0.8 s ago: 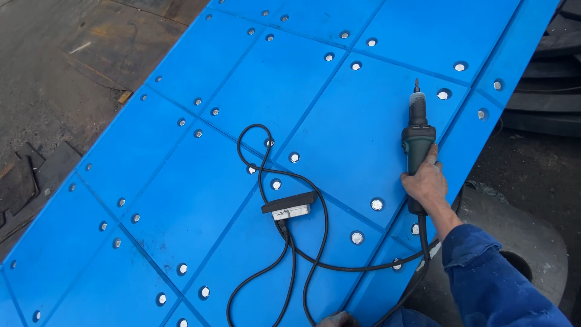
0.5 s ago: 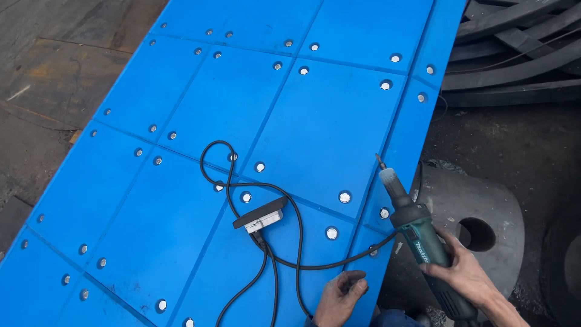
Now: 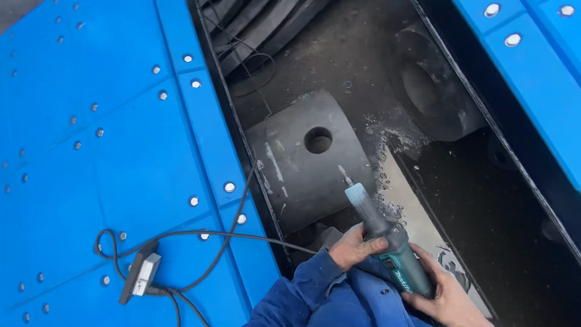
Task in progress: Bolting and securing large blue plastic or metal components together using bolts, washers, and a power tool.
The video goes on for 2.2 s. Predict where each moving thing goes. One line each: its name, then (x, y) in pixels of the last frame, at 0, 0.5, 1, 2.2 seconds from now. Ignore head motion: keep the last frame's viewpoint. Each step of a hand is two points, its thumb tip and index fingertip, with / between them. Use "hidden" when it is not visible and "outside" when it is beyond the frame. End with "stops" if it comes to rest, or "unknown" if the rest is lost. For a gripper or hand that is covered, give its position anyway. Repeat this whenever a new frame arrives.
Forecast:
green Makita die grinder: (392, 250) outside outside outside
left hand: (386, 241)/(393, 224) outside/(565, 274) outside outside
right hand: (405, 291)/(413, 240) (566, 317)/outside outside outside

